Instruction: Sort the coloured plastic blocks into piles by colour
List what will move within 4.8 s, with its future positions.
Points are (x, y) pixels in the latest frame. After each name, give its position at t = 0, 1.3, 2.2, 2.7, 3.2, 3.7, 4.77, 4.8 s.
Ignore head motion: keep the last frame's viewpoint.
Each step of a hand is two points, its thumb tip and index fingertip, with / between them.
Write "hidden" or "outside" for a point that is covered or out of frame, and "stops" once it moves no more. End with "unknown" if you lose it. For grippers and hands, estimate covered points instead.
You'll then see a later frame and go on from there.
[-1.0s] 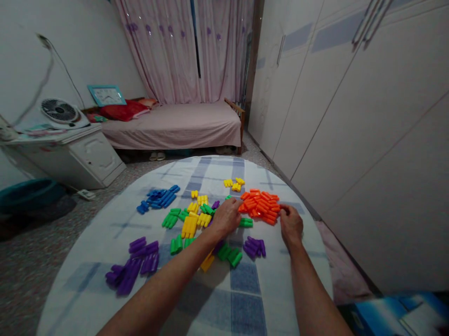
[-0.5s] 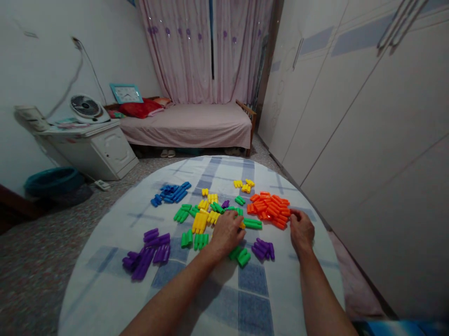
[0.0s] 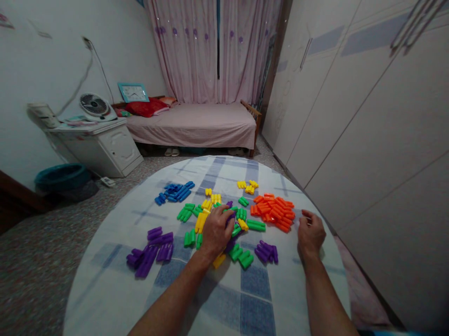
small yellow block: (243, 225) (256, 221) (252, 187) (250, 188) stops
yellow three-tube block: (216, 199) (216, 199) (216, 199) (216, 199) (216, 199) (216, 199) (249, 175) (250, 176)
left hand: (231, 218)/(234, 213) (195, 214)/(197, 211) stops
right hand: (304, 217)/(301, 211) (262, 220)/(260, 224) (253, 188)/(252, 186) (246, 187)/(245, 185) (242, 203)/(244, 200) (230, 200)/(230, 196) (250, 177)/(251, 175) (252, 177)/(253, 174)

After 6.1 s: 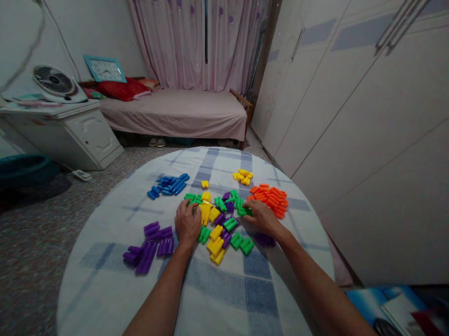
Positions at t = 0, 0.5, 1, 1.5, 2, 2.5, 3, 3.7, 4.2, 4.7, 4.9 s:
long green block: (244, 211) (287, 231) (286, 223) (242, 193) (220, 177) stops
green three-tube block: (239, 203) (239, 203) (239, 203) (239, 203) (239, 203) (239, 203) (239, 203) (241, 198) (208, 169) (190, 168) (190, 168)
right hand: (246, 216)/(242, 209) (286, 233)/(286, 229) (286, 228)/(285, 222) (240, 197)/(240, 192) (223, 180)/(221, 176) (232, 184)/(229, 180) (243, 211)/(240, 209) (244, 203)/(243, 197) (216, 177)/(214, 170) (220, 177)/(221, 169) (224, 182)/(227, 176)

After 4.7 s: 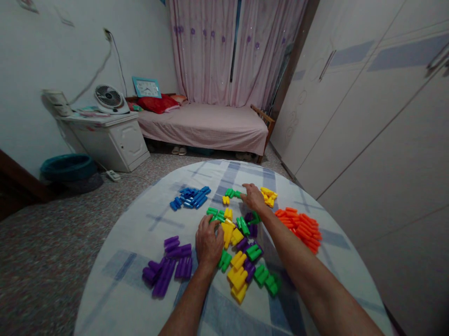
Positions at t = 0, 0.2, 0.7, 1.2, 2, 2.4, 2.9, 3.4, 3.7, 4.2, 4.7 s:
small green block: (255, 218) (255, 218) (255, 218) (257, 213) (234, 193) (231, 195) stops
small green block: (252, 221) (252, 221) (252, 221) (252, 221) (252, 221) (252, 221) (255, 222) (247, 204) (237, 195) stops
right hand: (242, 195)/(242, 186) (246, 201)/(249, 194) (238, 195)/(237, 189) (257, 217)/(254, 212) (238, 195)/(237, 189) (250, 213)/(248, 208) (251, 225)/(249, 219) (246, 205)/(242, 202) (237, 196)/(234, 198) (240, 193)/(237, 186) (241, 225)/(242, 221)

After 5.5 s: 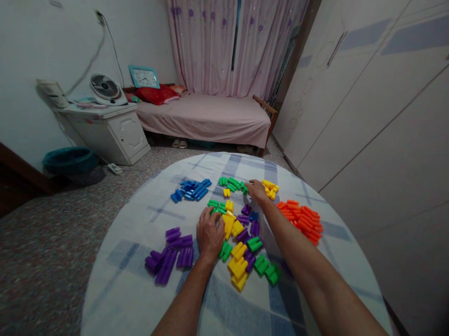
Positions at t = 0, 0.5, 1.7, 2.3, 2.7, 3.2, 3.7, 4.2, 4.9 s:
short yellow block: (227, 192) (227, 192) (254, 190) stops
purple two-tube block: (247, 209) (247, 209) (247, 209) (247, 209) (247, 209) (247, 209) (249, 209) (248, 214) (166, 226)
right hand: (245, 184)/(248, 183) (238, 187)/(236, 189) (256, 192)/(256, 191) (259, 217)/(256, 210) (302, 226)/(295, 226) (288, 230)/(281, 232) (286, 232)/(280, 231) stops

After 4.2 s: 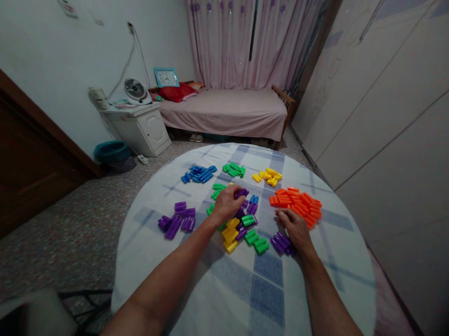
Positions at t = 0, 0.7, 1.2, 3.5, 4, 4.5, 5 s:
purple two-tube block: (242, 193) (175, 199) stops
bunch of purple blocks: (283, 244) (283, 244) hidden (165, 210) stops
left hand: (241, 197)/(242, 193) (177, 198)/(175, 194) (286, 258)/(288, 247) (168, 197)/(169, 194) (218, 205)/(218, 199) (221, 211)/(219, 209) (220, 205)/(220, 202)
right hand: (278, 212)/(274, 213) (276, 213)/(274, 213) (277, 208)/(271, 213) (275, 213)/(270, 212) (274, 214)/(269, 213) (263, 213)/(259, 211) (240, 205)/(236, 198)

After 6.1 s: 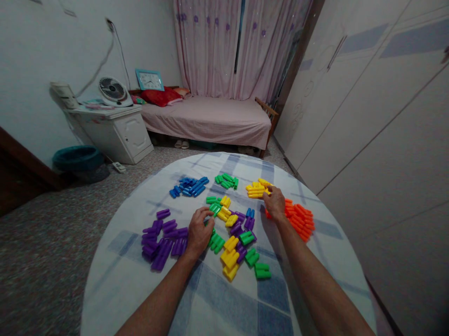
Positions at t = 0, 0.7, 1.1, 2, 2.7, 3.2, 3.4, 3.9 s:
yellow two-tube block: (232, 220) (235, 216) (259, 187) stops
yellow ridged block: (224, 214) (224, 214) (224, 214) (224, 213) (250, 200) (255, 203) stops
right hand: (265, 192)/(265, 187) (236, 219)/(235, 208) (259, 191)/(260, 184) (227, 215)/(227, 213) (253, 201)/(251, 198) (264, 217)/(259, 217) stops

